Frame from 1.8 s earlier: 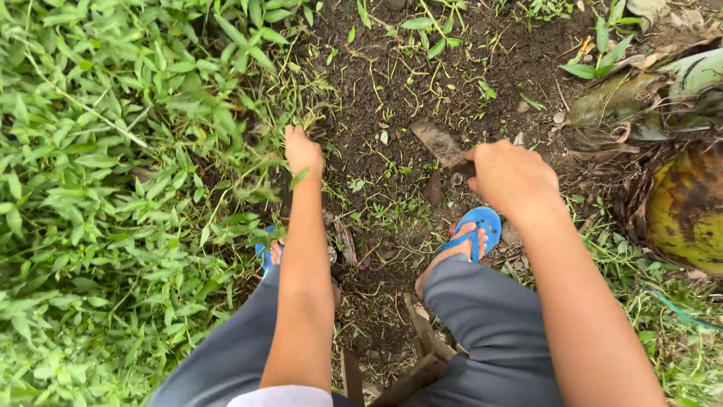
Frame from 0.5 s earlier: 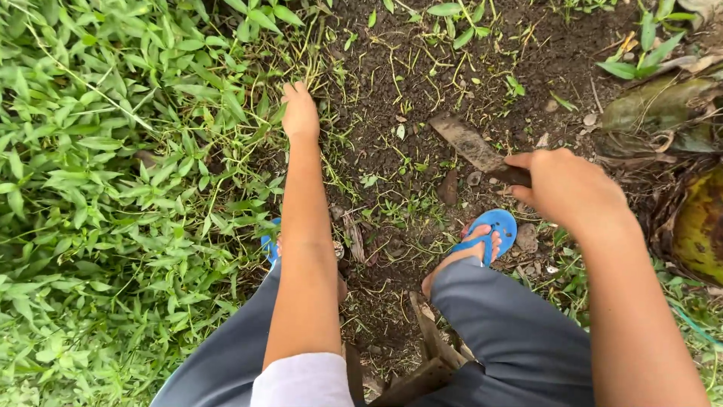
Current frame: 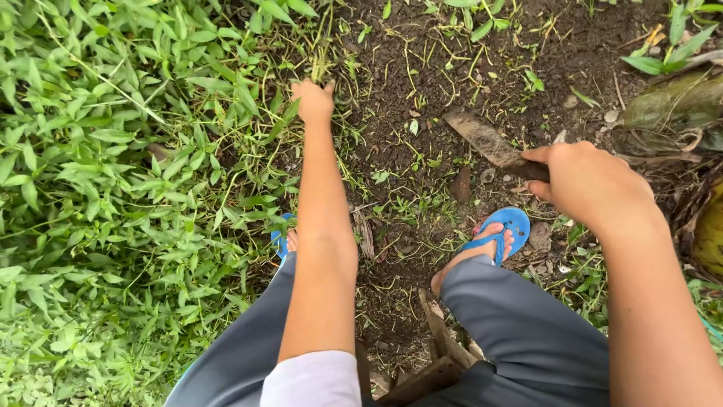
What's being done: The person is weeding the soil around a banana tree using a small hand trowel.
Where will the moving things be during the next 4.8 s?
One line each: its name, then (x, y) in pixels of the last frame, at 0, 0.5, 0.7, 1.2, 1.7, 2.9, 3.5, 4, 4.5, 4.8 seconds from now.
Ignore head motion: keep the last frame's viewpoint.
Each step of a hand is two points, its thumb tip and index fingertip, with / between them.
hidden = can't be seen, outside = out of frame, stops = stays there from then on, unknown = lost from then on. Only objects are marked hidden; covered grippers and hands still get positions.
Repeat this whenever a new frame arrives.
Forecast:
rusty weeding blade with dark handle: (497, 148) (492, 150) (488, 150) (484, 146) stops
bunch of green weed stems: (319, 68) (330, 75) (338, 81) (318, 62) (302, 68) (315, 60) (322, 68) (317, 72) (292, 107) (287, 132)
left hand: (333, 85)/(313, 89) (326, 101)/(315, 83) (330, 106)/(326, 92) (320, 77)/(320, 55) (313, 74)/(308, 76) (347, 49)/(314, 68) (344, 56)/(339, 81) (327, 73)/(336, 79) (310, 118)/(316, 117) (300, 142)/(303, 145)
right hand: (532, 189)/(526, 157) (520, 189)/(521, 161) (518, 189)/(519, 161) (514, 185)/(514, 157) (513, 188)/(512, 157) (513, 181)/(508, 150) (511, 180)/(507, 150) (511, 180)/(507, 150) (513, 184)/(509, 154) (512, 181)/(510, 145)

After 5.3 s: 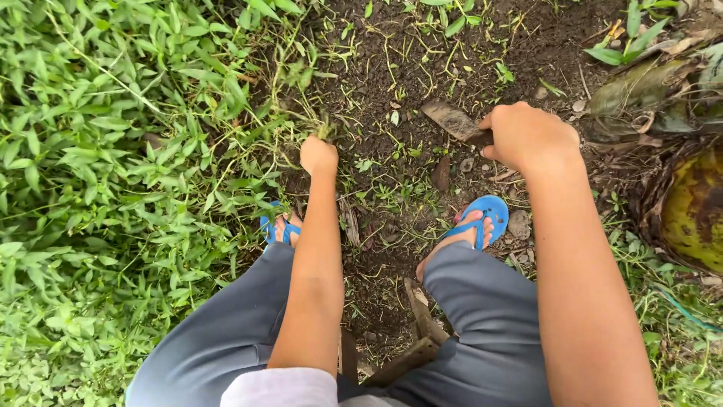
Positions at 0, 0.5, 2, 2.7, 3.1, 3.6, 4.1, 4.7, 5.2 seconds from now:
rusty weeding blade with dark handle: (459, 124) (460, 123) (461, 115) (461, 112) (463, 115) (462, 113) (453, 109) (468, 172) (479, 218)
bunch of green weed stems: (316, 127) (368, 122) (336, 110) (361, 160) (363, 124) (399, 145) (373, 127) (531, 166) outside
left hand: (323, 144)/(317, 145) (371, 136)/(367, 124) (352, 126)/(344, 112) (369, 192)/(358, 157) (379, 139)/(370, 124) (414, 163)/(428, 151) (385, 149)/(380, 140) (497, 182)/(518, 159) outside
right hand: (487, 156)/(483, 126) (487, 156)/(484, 128) (488, 146)/(484, 116) (488, 145)/(486, 112) (488, 147)/(485, 113) (490, 148)/(485, 114) (474, 154)/(482, 135) (490, 239)/(496, 229) (483, 234)/(478, 230)

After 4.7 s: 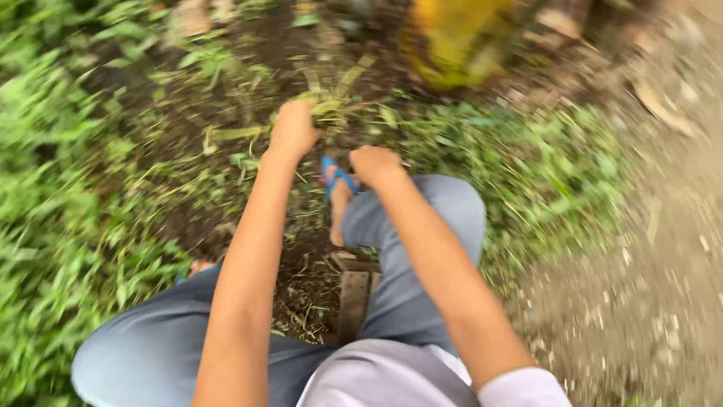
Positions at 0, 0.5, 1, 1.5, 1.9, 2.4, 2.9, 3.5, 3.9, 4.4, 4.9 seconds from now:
rusty weeding blade with dark handle: (315, 143) (348, 166) (311, 157) (269, 147) (263, 133) (241, 131) (243, 128) (239, 130) (246, 123) (239, 92) (257, 42)
bunch of green weed stems: (325, 106) (580, 194) hidden hidden hidden hidden hidden hidden hidden hidden hidden
left hand: (317, 130)/(313, 108) (562, 187)/(587, 174) (348, 129)/(347, 108) (224, 189)/(215, 173) (213, 174)/(203, 157) (225, 159)/(214, 146) (226, 161)/(218, 152) (218, 154)/(212, 141) (224, 155)/(213, 139) (232, 170)/(229, 158) (241, 182)/(235, 170)
right hand: (360, 173)/(362, 165) (360, 175)/(357, 175) (342, 177)/(341, 160) (296, 161)/(292, 143) (301, 141)/(296, 135) (264, 149)/(267, 149) (268, 130)/(269, 129) (268, 138)/(267, 137) (273, 124)/(273, 124) (271, 86)/(266, 76) (297, 74)/(280, 56)

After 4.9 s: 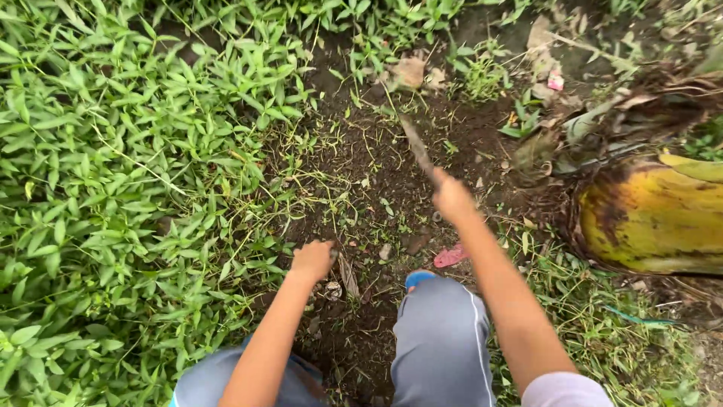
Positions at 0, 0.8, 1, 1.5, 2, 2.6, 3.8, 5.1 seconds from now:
rusty weeding blade with dark handle: (420, 151) (369, 175) (351, 224) (336, 185) (344, 257) (298, 273) (321, 253) (333, 232)
bunch of leafy green weeds: hidden hidden hidden hidden hidden hidden (288, 268) (316, 273)
left hand: (331, 262)/(331, 244) (316, 276)/(311, 257) (308, 277)/(302, 262) (306, 278)/(302, 262) (304, 283)/(298, 265) (297, 285)/(291, 271) (266, 284)/(258, 276) (319, 284)/(323, 289)
right hand: (441, 197)/(432, 172) (405, 201)/(395, 187) (391, 257)/(384, 246) (371, 216)/(359, 195) (398, 291)/(379, 265) (347, 307)/(326, 279) (352, 280)/(350, 259) (352, 243)/(355, 226)

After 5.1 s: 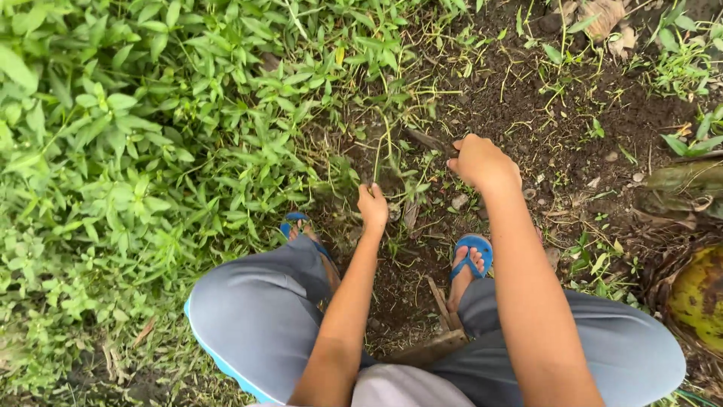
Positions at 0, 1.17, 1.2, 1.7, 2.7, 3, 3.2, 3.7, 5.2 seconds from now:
rusty weeding blade with dark handle: (433, 142) (499, 108) (499, 106) (523, 108) (508, 106) (503, 108) (499, 111) (503, 103) (504, 102)
bunch of leafy green weeds: (373, 170) (386, 109) (387, 108) (397, 61) (398, 79) (366, 108) (326, 138) (388, 93) (431, 54)
left hand: (371, 181)/(371, 188) (402, 112)/(390, 66) (403, 115)/(394, 68) (376, 84)/(386, 70) (387, 90)/(396, 85) (372, 124)/(375, 112) (332, 159)/(330, 147) (387, 105)/(368, 97) (413, 57)/(412, 49)
right hand: (449, 166)/(458, 149) (519, 148)/(524, 119) (518, 147)/(523, 117) (541, 149)/(547, 122) (521, 140)/(527, 117) (516, 145)/(522, 122) (514, 147)/(521, 123) (517, 137)/(523, 117) (512, 136)/(519, 117)

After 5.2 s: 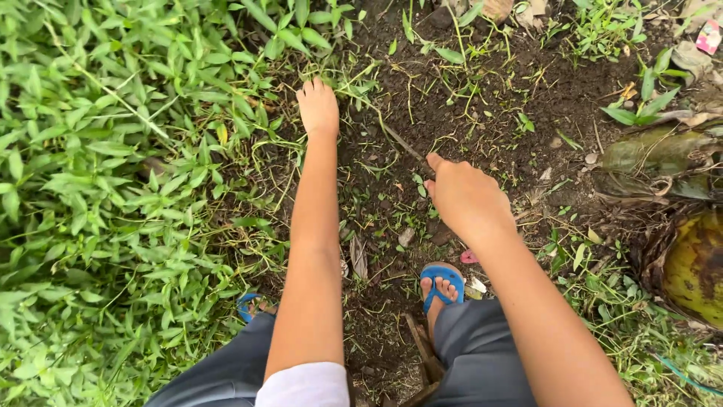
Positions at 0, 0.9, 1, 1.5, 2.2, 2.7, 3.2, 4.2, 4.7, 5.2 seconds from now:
bunch of leafy green weeds: (342, 87) (344, 86) (355, 78) (357, 78) (327, 71) (322, 93) (380, 202) (362, 263) (353, 265) (294, 172)
left hand: (325, 97)/(322, 89) (342, 112)/(334, 100) (362, 107)/(342, 81) (350, 96)/(346, 89) (329, 101)/(332, 78) (299, 80)/(307, 84) (383, 225)/(379, 223) (386, 292)/(369, 288) (364, 275)/(369, 276) (292, 199)/(283, 187)
right hand: (428, 184)/(432, 157) (429, 185)/(433, 157) (432, 185)/(435, 156) (435, 181)/(437, 154) (436, 184)/(438, 157) (438, 181)/(441, 154) (439, 186)/(442, 161) (437, 189)/(443, 157) (437, 188)/(444, 156) (443, 185)/(443, 159)

